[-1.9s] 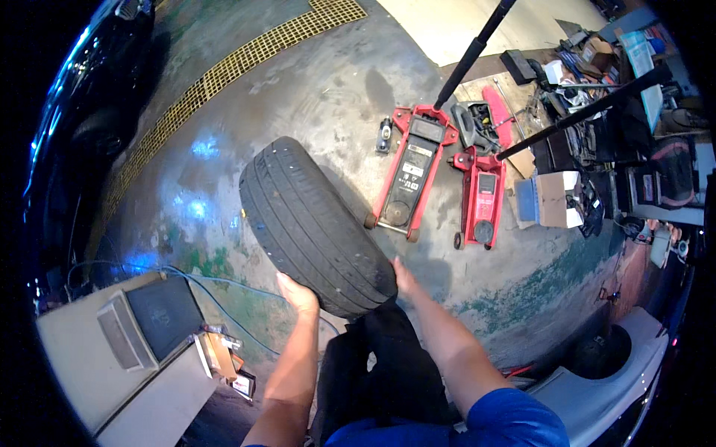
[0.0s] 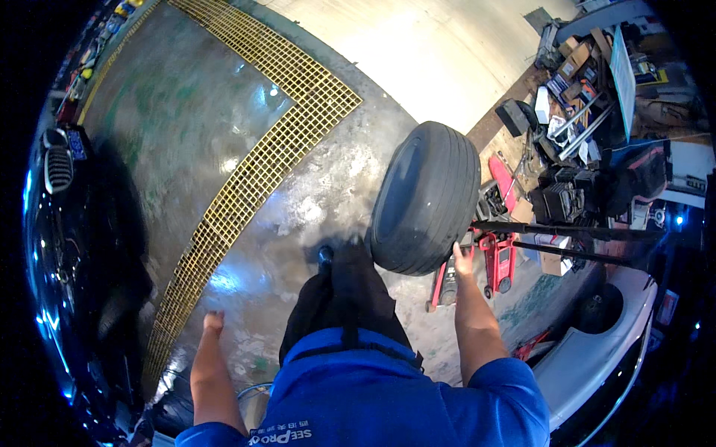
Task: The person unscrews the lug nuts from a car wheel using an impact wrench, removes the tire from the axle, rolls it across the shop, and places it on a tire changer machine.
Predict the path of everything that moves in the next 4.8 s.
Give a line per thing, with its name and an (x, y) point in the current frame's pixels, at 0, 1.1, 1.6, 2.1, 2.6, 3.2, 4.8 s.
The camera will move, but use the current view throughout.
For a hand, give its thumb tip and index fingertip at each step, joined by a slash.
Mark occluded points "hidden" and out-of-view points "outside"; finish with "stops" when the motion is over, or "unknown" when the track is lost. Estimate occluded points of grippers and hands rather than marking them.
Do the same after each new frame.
car wheel with black tire and dark alloy rim: (425, 199) (460, 76) (466, 44) outside outside outside outside
left hand: (234, 317)/(229, 317) (232, 59)/(224, 66) outside outside outside outside outside
right hand: (453, 249)/(461, 248) (499, 72)/(501, 91) (494, 58)/(493, 73) outside/(491, 1) outside outside outside

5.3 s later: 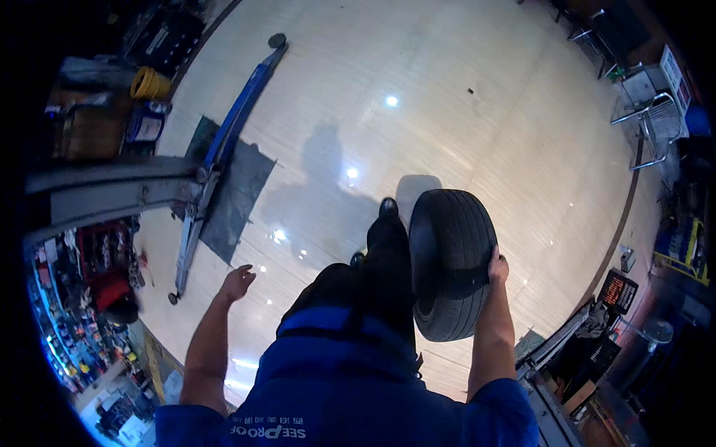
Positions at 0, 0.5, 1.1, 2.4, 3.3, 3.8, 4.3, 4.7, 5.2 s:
car wheel with black tire and dark alloy rim: (452, 264) (450, 174) (443, 74) outside outside outside outside outside outside
left hand: (253, 275)/(249, 265) (240, 294)/(238, 287) (245, 76)/(244, 80) (242, 3)/(241, 11) outside outside outside (187, 0)/(182, 8) (182, 12)/(180, 19)
right hand: (498, 245)/(499, 257) (503, 165)/(499, 187) (487, 56)/(488, 80) outside outside outside outside outside unknown

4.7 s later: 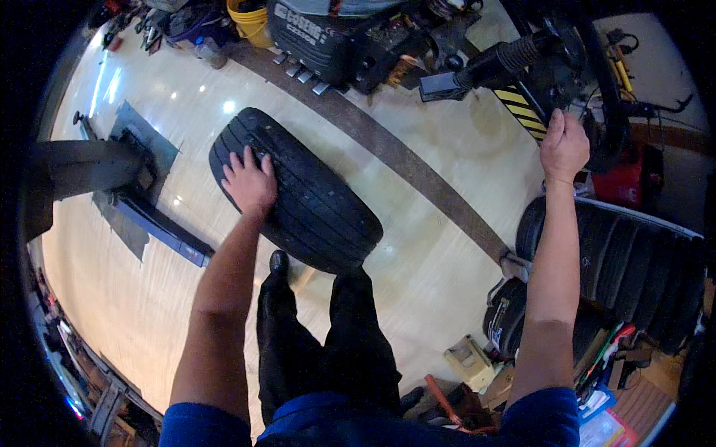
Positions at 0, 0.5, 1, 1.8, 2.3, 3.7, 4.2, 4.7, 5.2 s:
car wheel with black tire and dark alloy rim: (296, 191) (288, 187) (274, 160) (252, 191) (249, 198) (275, 170) (294, 194) (328, 235) (356, 256)
black tire changer swing arm: (517, 56) (599, 172) hidden hidden hidden hidden hidden hidden hidden
left hand: (266, 159)/(246, 148) (233, 155)/(222, 147) (234, 167)/(213, 180) (169, 220)/(171, 215) (171, 238)/(180, 236) (249, 205)/(242, 215) (311, 271)/(296, 273) (295, 272)/(286, 279) (352, 312)/(343, 313)
right hand: (557, 113)/(559, 116) (616, 182)/(616, 178) (390, 203)/(396, 196) (373, 193)/(370, 211) (370, 203)/(370, 219) (324, 140)/(323, 156) (291, 134)/(297, 148) (383, 258)/(375, 231) (368, 213)/(374, 229)

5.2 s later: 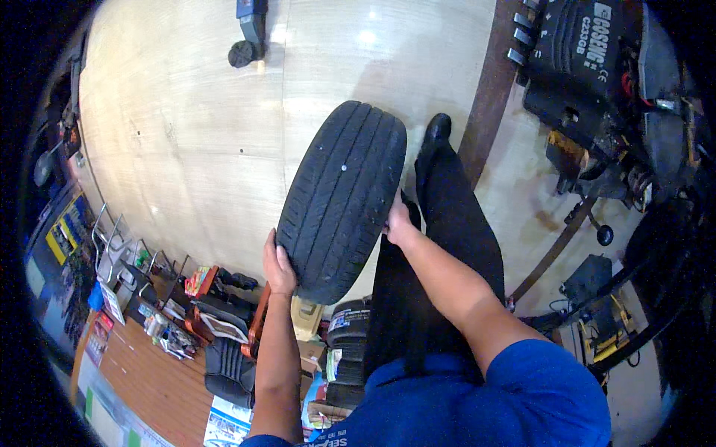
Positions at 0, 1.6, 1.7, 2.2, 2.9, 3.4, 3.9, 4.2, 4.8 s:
car wheel with black tire and dark alloy rim: (341, 201) (396, 67) (400, 58) (406, 51) (402, 63) (383, 73) (391, 66) (393, 70) (380, 72)
small piece of white chalk: hidden hidden hidden hidden hidden (395, 53) (411, 38) (365, 29) (383, 58)
left hand: (280, 241)/(272, 227) (314, 18)/(300, 30) (324, 5)/(306, 19) outside/(323, 9) (349, 26)/(323, 33) (341, 44)/(317, 48) (342, 33)/(316, 39) (336, 33)/(311, 39) (312, 36)/(297, 43)
right hand: (395, 186)/(380, 197) (604, 152)/(607, 151) (597, 148)/(599, 149) (589, 158)/(591, 163) (442, 48)/(442, 44) (401, 52)/(405, 49) (414, 41)/(418, 43) (380, 30)/(382, 28) (401, 55)/(403, 53)

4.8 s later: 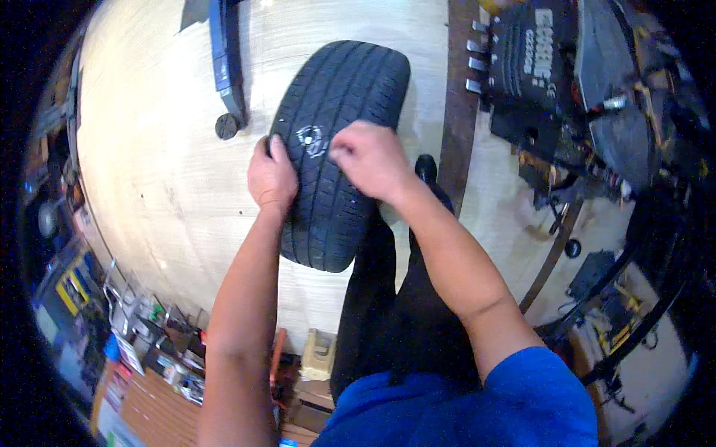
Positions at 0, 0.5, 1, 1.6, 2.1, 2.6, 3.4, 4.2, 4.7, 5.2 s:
car wheel with black tire and dark alloy rim: (338, 154) (316, 141) (311, 141) (314, 139) (319, 137) (321, 135) (334, 138) (318, 139) (314, 138) (303, 164)
small piece of white chalk: (331, 153) (317, 136) (344, 142) (336, 139) (346, 143) (348, 136) hidden hidden hidden hidden
small metal valve core tool: hidden hidden hidden hidden hidden hidden hidden hidden (432, 178) (375, 150)
left hand: (277, 136)/(268, 137) (237, 117)/(240, 126) (221, 114)/(232, 122) (225, 116)/(233, 124) (232, 113)/(237, 125) (234, 114)/(235, 120) (235, 105)/(239, 112) (228, 107)/(232, 115) (224, 122)/(229, 126) (216, 169)/(206, 154)
right hand: (344, 147)/(347, 143) (325, 137)/(329, 133) (346, 144)/(347, 140) (338, 146)/(340, 142) (348, 144)/(349, 142) (352, 141)/(352, 138) (564, 163)/(562, 164) (580, 169)/(586, 171) (434, 180)/(437, 182) (378, 147)/(378, 153)

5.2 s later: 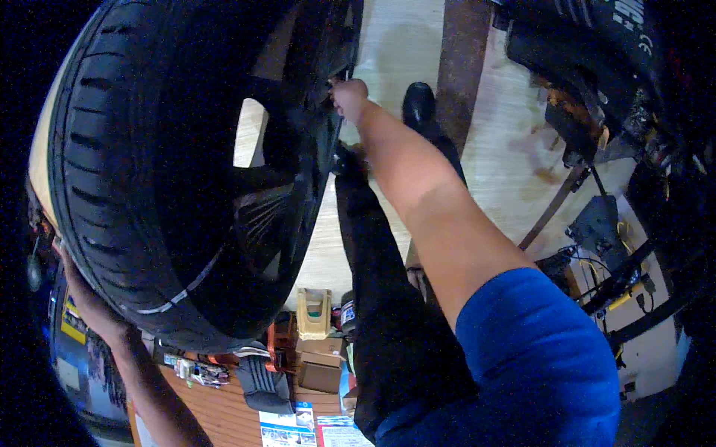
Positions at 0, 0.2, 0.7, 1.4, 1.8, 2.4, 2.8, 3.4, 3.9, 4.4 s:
car wheel with black tire and dark alloy rim: (205, 156) (204, 139) (198, 142) (197, 143) (197, 151) (192, 157) (204, 138) (221, 101) (207, 135) (206, 155)
small metal valve core tool: (337, 83) (340, 81) (340, 74) (342, 76) (344, 77) (337, 82) (357, 74) (634, 142) hidden hidden
left hand: (78, 260)/(64, 235) (78, 269)/(59, 242) (67, 269)/(51, 251) (76, 266)/(52, 247) (77, 272)/(52, 253) (71, 278)/(56, 260) (72, 267)/(51, 247) (74, 210)/(63, 186) (69, 217)/(60, 194) (70, 240)/(56, 218)
right hand: (341, 79)/(341, 87) (334, 81)/(337, 92) (333, 80)/(341, 78) (334, 80)/(339, 85) (335, 75)/(337, 82) (335, 75)/(338, 82) (347, 74)/(353, 79) (626, 127)/(626, 129) (575, 134)/(576, 129) (351, 87)/(346, 80)

